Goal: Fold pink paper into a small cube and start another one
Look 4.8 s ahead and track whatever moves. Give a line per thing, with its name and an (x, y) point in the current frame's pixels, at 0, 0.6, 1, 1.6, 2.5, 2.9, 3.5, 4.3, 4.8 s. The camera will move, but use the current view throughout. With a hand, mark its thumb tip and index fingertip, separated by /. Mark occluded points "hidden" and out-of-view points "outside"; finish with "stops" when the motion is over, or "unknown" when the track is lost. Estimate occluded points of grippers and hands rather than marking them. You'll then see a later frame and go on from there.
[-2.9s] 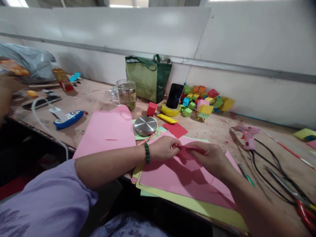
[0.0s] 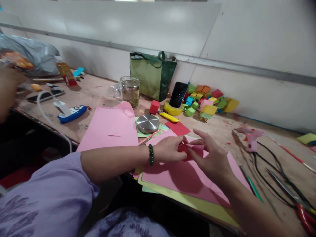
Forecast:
pink and red paper cube: (186, 151) (187, 155) (191, 155) (189, 158) (187, 143) (188, 143) (188, 142) (181, 145) (180, 150)
left hand: (186, 154)/(187, 147) (185, 152)/(187, 153) (179, 153)/(185, 158) (183, 157)/(181, 162) (181, 143)/(185, 146) (182, 143)/(181, 148) (181, 142)/(178, 146) (176, 143)/(174, 145) (177, 150)/(175, 153)
right hand: (189, 147)/(193, 130) (192, 150)/(190, 130) (187, 152)/(187, 133) (191, 150)/(192, 134) (191, 144)/(194, 134) (190, 146)/(187, 144) (187, 142)/(191, 143) (188, 148)/(182, 145) (186, 154)/(181, 155)

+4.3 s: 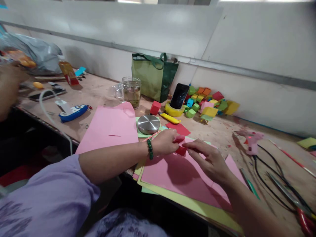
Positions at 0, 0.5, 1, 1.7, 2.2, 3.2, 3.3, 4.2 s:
pink and red paper cube: (182, 147) (180, 152) (181, 155) (182, 147) (184, 144) (194, 147) (194, 147) (184, 152)
left hand: (176, 144)/(175, 146) (177, 151)/(175, 154) (177, 155)/(173, 156) (183, 146)/(183, 150) (185, 145)/(185, 151) (191, 148)/(193, 149) (189, 149)/(190, 153) (178, 149)/(183, 153)
right hand: (188, 149)/(182, 147) (186, 156)/(181, 157) (182, 151)/(184, 160) (188, 149)/(188, 154) (193, 145)/(193, 152) (195, 149)/(188, 147) (194, 149)/(189, 148) (187, 147)/(183, 150)

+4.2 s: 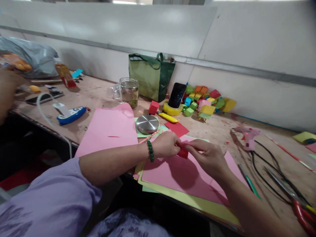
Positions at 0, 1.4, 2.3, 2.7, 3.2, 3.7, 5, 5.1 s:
pink and red paper cube: (183, 150) (184, 151) (184, 148) (185, 151) (187, 152) (188, 150) (187, 145) (187, 142)
left hand: (177, 148)/(182, 152) (181, 150)/(189, 152) (187, 131)/(198, 147) (190, 133)/(196, 147) (194, 137)/(193, 135) (188, 161)/(195, 140) (186, 151)/(193, 142) (188, 149)/(191, 142)
right hand: (186, 145)/(182, 148) (184, 149)/(186, 150) (190, 146)/(185, 146) (194, 150)/(187, 147) (195, 150)/(187, 147) (196, 150)/(186, 145) (190, 146)/(185, 140) (196, 138)/(193, 138)

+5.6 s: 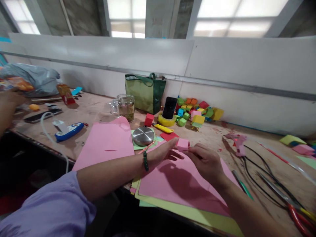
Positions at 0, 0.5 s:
pink and red paper cube: (183, 145) (182, 152)
left hand: (178, 140)/(186, 146) (184, 149)/(185, 149)

